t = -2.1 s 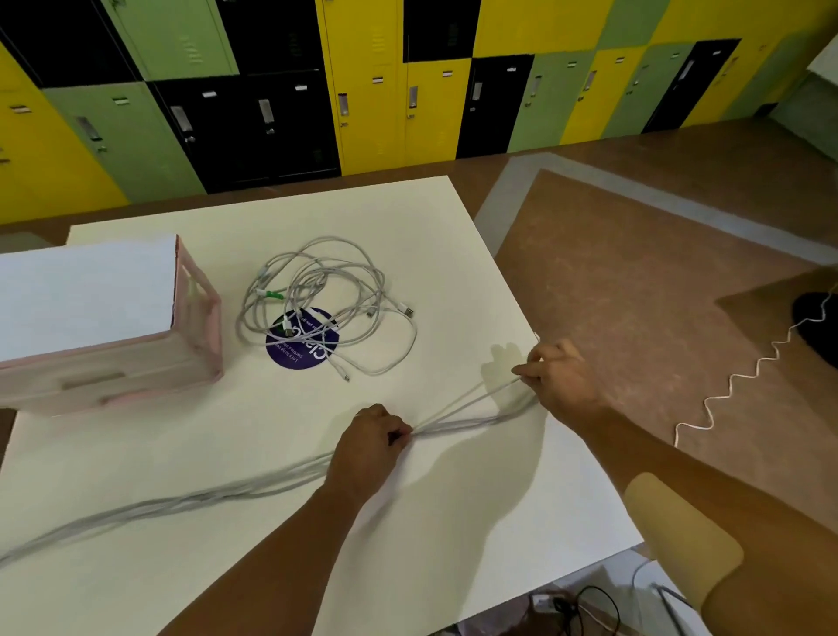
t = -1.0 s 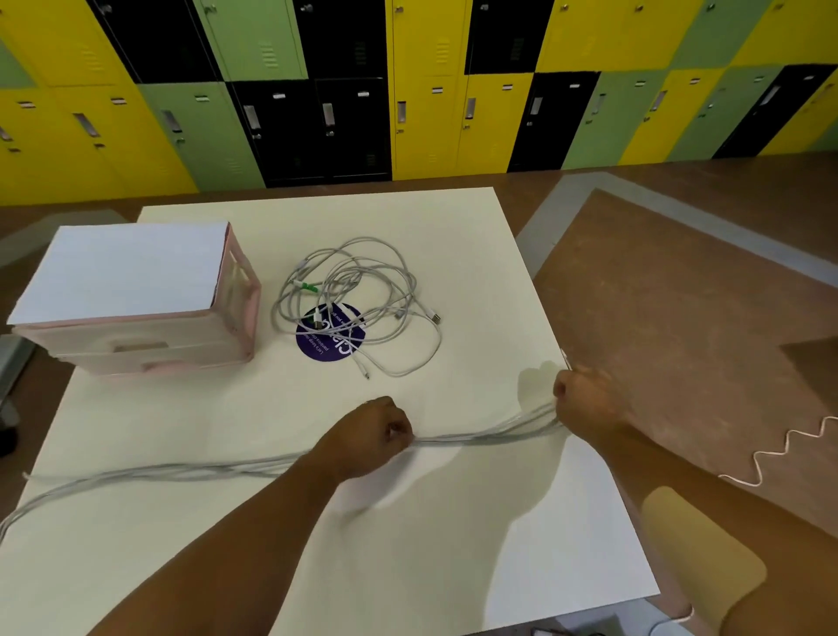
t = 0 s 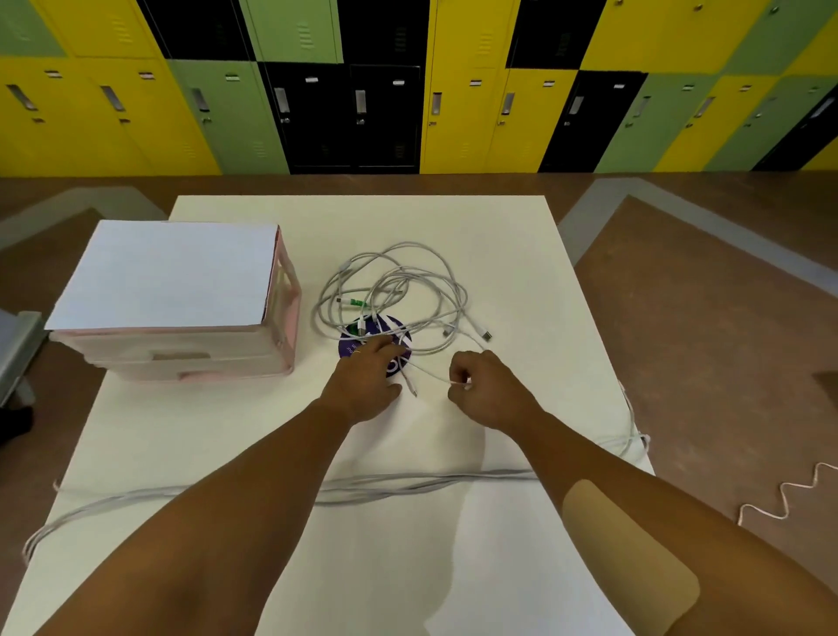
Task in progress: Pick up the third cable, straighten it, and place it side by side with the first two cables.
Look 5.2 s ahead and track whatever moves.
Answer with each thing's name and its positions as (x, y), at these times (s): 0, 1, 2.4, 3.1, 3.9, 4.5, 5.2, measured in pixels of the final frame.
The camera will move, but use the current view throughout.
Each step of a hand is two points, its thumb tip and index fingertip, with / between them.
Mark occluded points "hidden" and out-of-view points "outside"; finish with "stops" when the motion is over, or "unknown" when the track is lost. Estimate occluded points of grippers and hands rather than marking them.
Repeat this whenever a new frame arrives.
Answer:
thin white cable: (443, 379) (448, 262) (474, 288) (507, 349) (507, 380) (416, 428) (331, 443)
left hand: (398, 385)/(404, 346) (430, 264)/(428, 268) (450, 273)/(454, 289) (430, 370)/(426, 393) (405, 407)/(405, 421) (234, 433)/(243, 440) (114, 482)/(102, 488)
right hand: (457, 388)/(460, 386) (424, 307)/(434, 320) (515, 279)/(505, 294) (445, 369)/(432, 375) (412, 401)/(406, 407) (270, 430)/(253, 429) (155, 471)/(144, 485)

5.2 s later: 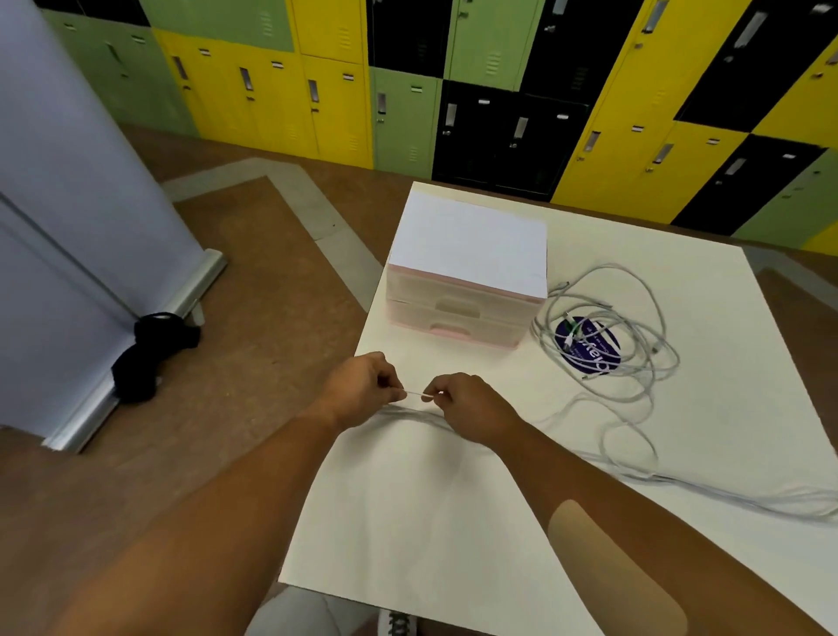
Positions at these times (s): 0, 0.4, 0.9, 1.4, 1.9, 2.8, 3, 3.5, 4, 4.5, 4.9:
thin white cable: (550, 417) (531, 403) (526, 405) (537, 406) (534, 407) (480, 421) (490, 418) (505, 421) (513, 428) (541, 435) (550, 432)
left hand: (402, 394)/(398, 396) (370, 384)/(372, 385) (332, 399)/(327, 402) (315, 410)/(325, 411) (426, 398)/(430, 384) (413, 410)/(415, 413) (413, 410)/(415, 413) (457, 420)/(453, 399) (501, 423)/(500, 427) (494, 426)/(492, 427) (512, 428)/(513, 416)
right hand: (437, 395)/(424, 403) (413, 391)/(436, 408) (422, 404)/(448, 417) (447, 406)/(453, 412) (436, 402)/(438, 406) (488, 416)/(509, 427) (506, 415)/(516, 427) (524, 419)/(514, 418) (521, 428)/(532, 436) (567, 440)/(599, 464) (585, 442)/(571, 439)

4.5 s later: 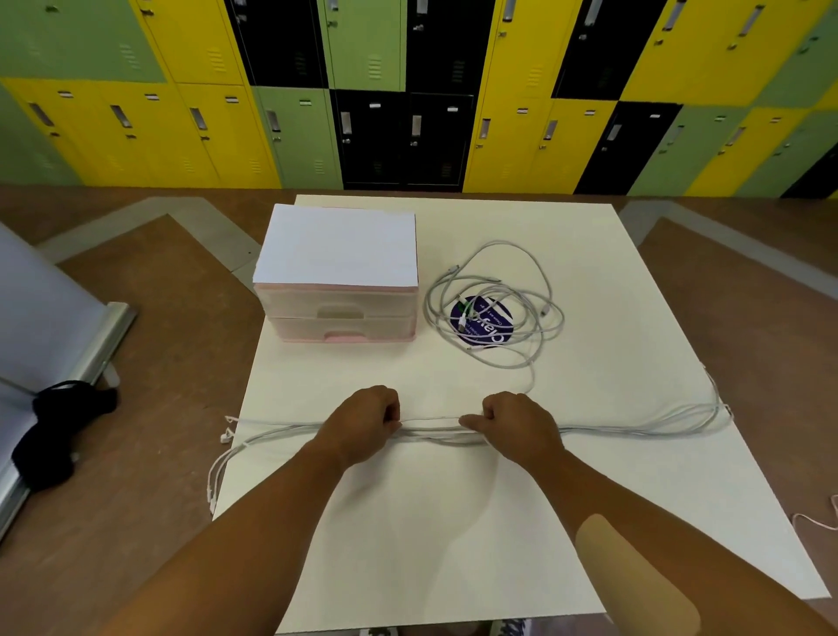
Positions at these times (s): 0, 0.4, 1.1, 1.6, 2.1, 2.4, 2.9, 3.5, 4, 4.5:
thin white cable: (439, 418) (447, 413) (472, 404) (474, 409) (474, 416) (491, 421) (560, 408) (557, 407) (557, 409) (557, 418)
left hand: (394, 420)/(392, 421) (411, 418)/(412, 405) (447, 403)/(448, 408) (437, 410)/(440, 414) (433, 420)/(436, 422) (472, 421)/(453, 420) (550, 410)/(557, 414) (542, 414)/(548, 414) (543, 414)/(548, 413) (550, 421)/(556, 421)
right hand: (464, 417)/(495, 432) (480, 415)/(467, 415) (501, 401)/(495, 406) (531, 404)/(541, 413) (570, 406)/(564, 411) (565, 408)/(565, 415) (582, 405)/(571, 407) (659, 400)/(637, 401) (682, 394)/(667, 399) (702, 408)/(690, 404)

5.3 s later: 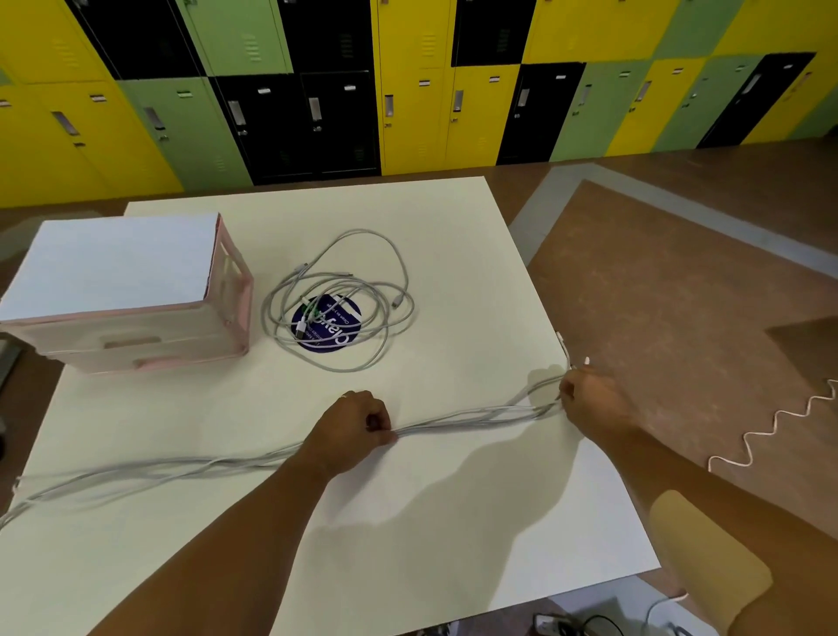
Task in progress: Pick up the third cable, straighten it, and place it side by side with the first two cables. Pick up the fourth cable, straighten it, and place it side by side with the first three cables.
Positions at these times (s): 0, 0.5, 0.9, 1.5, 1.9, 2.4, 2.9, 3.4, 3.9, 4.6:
white cable with green tag: (333, 315) (333, 315) (333, 315) (334, 277) (306, 160) (352, 268) (359, 316) (380, 306) (393, 296) (374, 280)
left hand: (396, 438)/(385, 434) (335, 367)/(338, 359) (282, 355)/(295, 332) (300, 309)/(314, 298) (290, 292)/(303, 308) (272, 235)/(296, 265) (304, 283)/(322, 303) (335, 285)/(339, 304) (342, 338)/(348, 338) (321, 335)/(331, 342)
right hand: (570, 393)/(566, 400) (485, 353)/(473, 355) (348, 361)/(343, 353) (331, 262)/(325, 264) (336, 126)/(334, 124) (353, 281)/(344, 277) (361, 306)/(369, 299) (329, 339)/(341, 340) (365, 349)/(352, 339) (365, 334)/(364, 333)

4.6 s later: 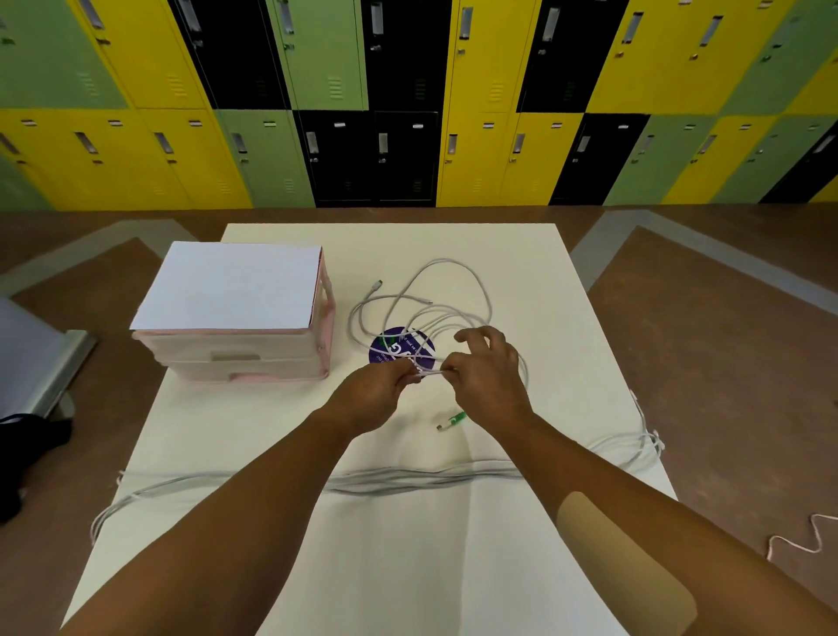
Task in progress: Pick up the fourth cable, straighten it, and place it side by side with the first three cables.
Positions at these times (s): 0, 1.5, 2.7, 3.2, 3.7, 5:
white cable with green tag: (458, 321) (396, 389) (340, 458) (359, 461) (355, 465) (370, 450)
left hand: (409, 371)/(416, 378) (212, 448)/(218, 455) (90, 492)/(81, 503) (95, 494)/(96, 501) (181, 461)/(198, 449) (210, 466)/(203, 471)
right hand: (449, 374)/(448, 372) (222, 445)/(223, 451) (178, 468)/(201, 475) (215, 466)/(212, 477) (197, 464)/(198, 472) (281, 463)/(282, 468)

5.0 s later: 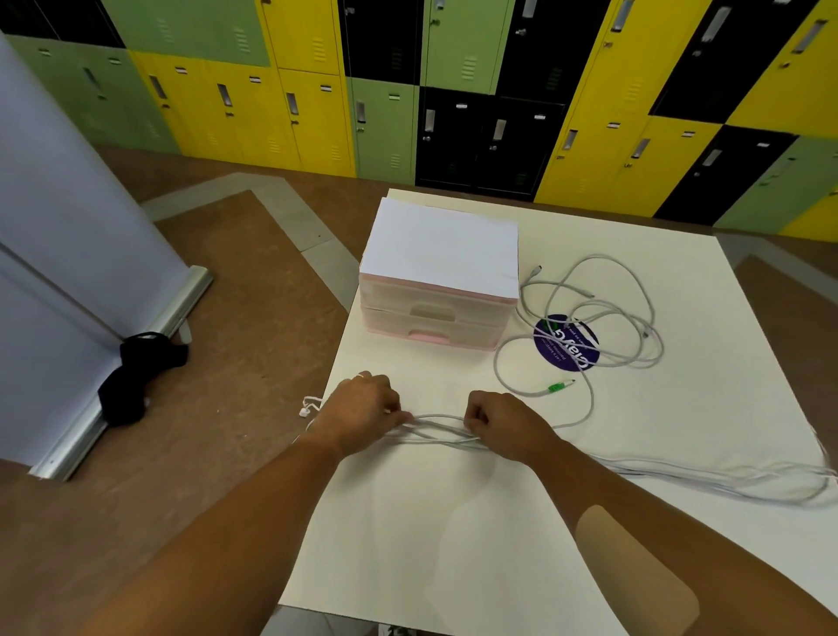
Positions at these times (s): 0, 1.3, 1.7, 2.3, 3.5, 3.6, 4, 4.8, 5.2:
white cable with green tag: (563, 426) (509, 428) (530, 436) (545, 442) (585, 433) (586, 435) (603, 441) (633, 446) (630, 449)
left hand: (410, 409)/(398, 412) (449, 416)/(453, 422) (451, 420)/(454, 425) (531, 426)/(527, 416) (540, 433)/(537, 439) (540, 431)/(539, 437) (593, 433)/(588, 428) (607, 446)/(611, 448) (610, 448)/(611, 451)
right hand: (471, 421)/(472, 425) (519, 429)/(541, 442) (554, 438)/(553, 443) (550, 438)/(562, 444) (632, 444)/(631, 451) (638, 448)/(627, 448) (639, 452)/(631, 453) (666, 451)/(679, 461) (701, 459)/(688, 458)

